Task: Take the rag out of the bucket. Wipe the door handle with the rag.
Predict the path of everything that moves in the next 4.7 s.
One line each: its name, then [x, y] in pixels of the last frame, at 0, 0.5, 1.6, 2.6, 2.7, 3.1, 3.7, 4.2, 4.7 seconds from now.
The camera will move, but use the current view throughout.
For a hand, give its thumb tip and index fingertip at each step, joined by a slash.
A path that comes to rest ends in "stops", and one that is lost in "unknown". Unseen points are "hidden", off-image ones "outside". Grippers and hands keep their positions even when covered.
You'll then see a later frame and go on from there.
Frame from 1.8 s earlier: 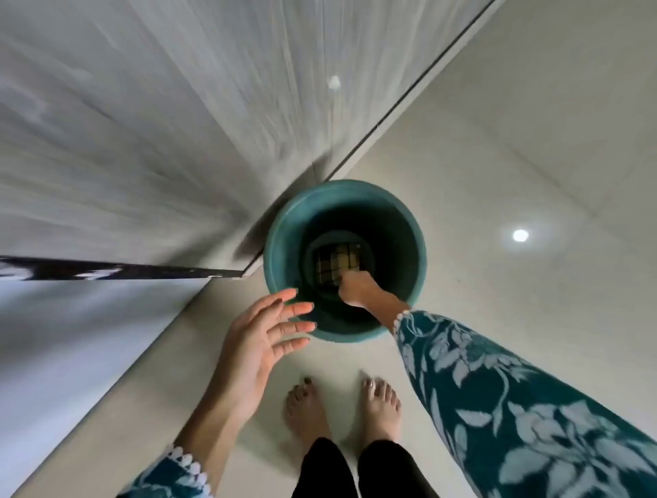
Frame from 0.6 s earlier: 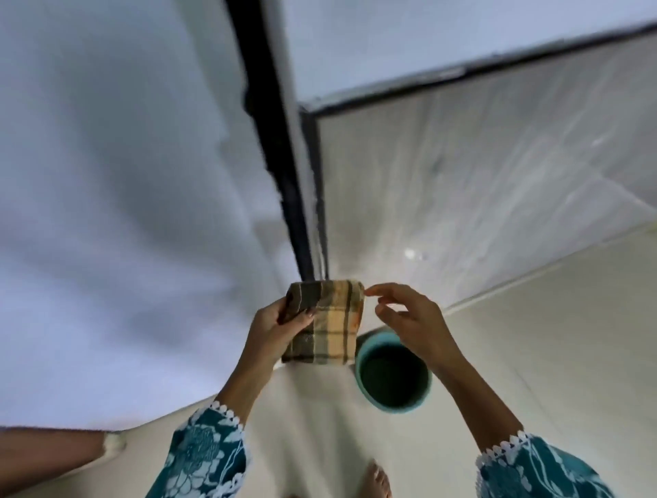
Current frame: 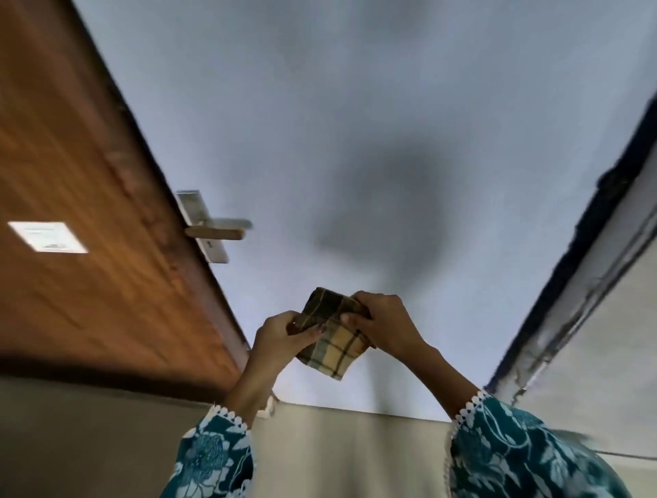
brown plaid rag: [333, 332] [236, 342] [203, 269] [212, 230] [199, 230] [208, 232] [207, 236] [211, 238] [243, 249]
left hand: [328, 326]/[313, 330] [231, 318]/[234, 312] [194, 254]/[209, 253] [145, 210]/[120, 184] stops
right hand: [344, 311]/[345, 311] [233, 329]/[235, 310] [199, 279]/[204, 246] [204, 239]/[207, 218] [194, 235]/[193, 220] [200, 236]/[199, 219] [204, 251]/[200, 233] [204, 256]/[203, 234] [245, 238]/[243, 223]

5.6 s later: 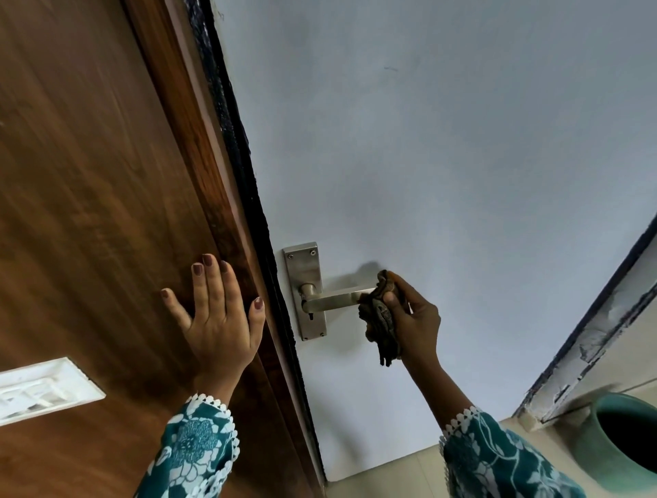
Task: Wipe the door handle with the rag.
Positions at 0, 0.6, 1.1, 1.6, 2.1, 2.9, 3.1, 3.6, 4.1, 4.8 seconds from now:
brown plaid rag: [383, 316] [363, 335] [329, 347] [299, 356] [386, 321] [345, 325] [320, 336] [309, 334] [346, 323] [387, 339]
left hand: [255, 293]/[222, 258] [241, 296]/[221, 259] [243, 296]/[223, 259] [244, 297]/[223, 260] [243, 296]/[222, 258] [245, 296]/[221, 261] [243, 298]/[222, 262] [247, 298]/[224, 262] [244, 299]/[223, 263] [313, 332]/[303, 293]
right hand: [387, 293]/[386, 274] [373, 300]/[355, 317] [331, 306]/[318, 319] [298, 319]/[284, 328] [387, 306]/[393, 284] [347, 316]/[353, 302] [323, 324]/[326, 308] [308, 321]/[312, 308] [346, 309]/[349, 295] [392, 302]/[385, 296]

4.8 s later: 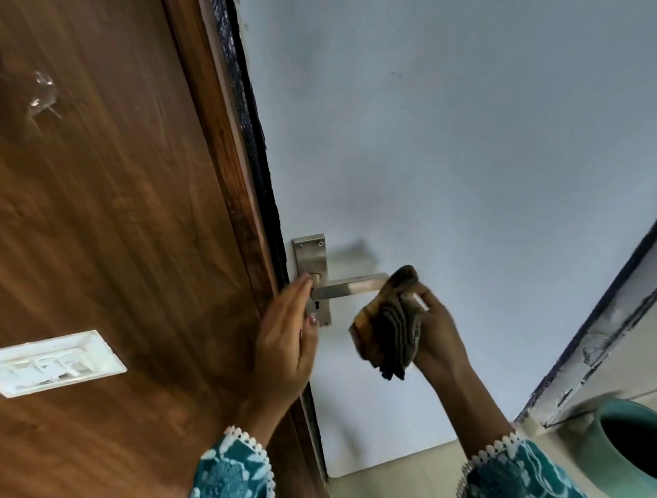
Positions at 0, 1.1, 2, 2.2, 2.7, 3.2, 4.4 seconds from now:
brown plaid rag: [388, 324] [336, 280] [383, 281] [381, 277] [332, 285] [379, 296] [337, 297]
left hand: [320, 312]/[311, 278] [243, 266]/[250, 256] [264, 247]/[246, 210] [265, 247]/[247, 211] stops
right hand: [394, 289]/[387, 285] [307, 320]/[309, 291] [382, 297]/[380, 263] [383, 281]/[377, 259] [332, 287]/[329, 268] [381, 285]/[379, 277] [352, 284]/[342, 281]

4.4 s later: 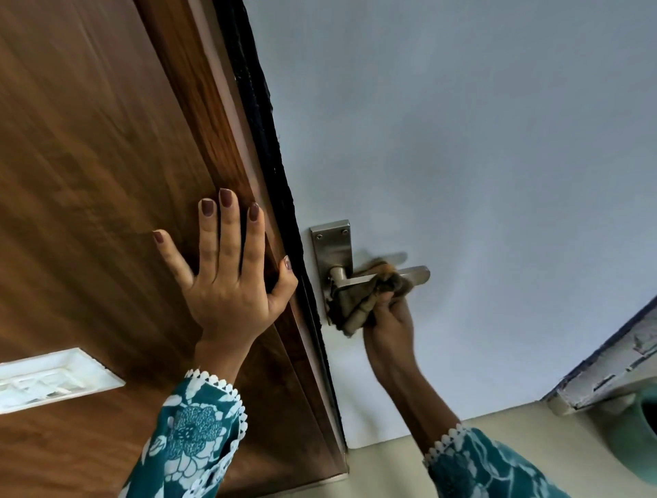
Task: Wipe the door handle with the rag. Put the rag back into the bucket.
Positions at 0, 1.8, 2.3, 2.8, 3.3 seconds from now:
brown plaid rag: [365, 298] [471, 295] [581, 327] outside outside
left hand: [282, 249]/[252, 206] [448, 269]/[460, 271] [565, 304]/[574, 308] outside outside
right hand: [385, 283]/[371, 276] [478, 269]/[467, 280] [602, 308]/[583, 302] outside outside

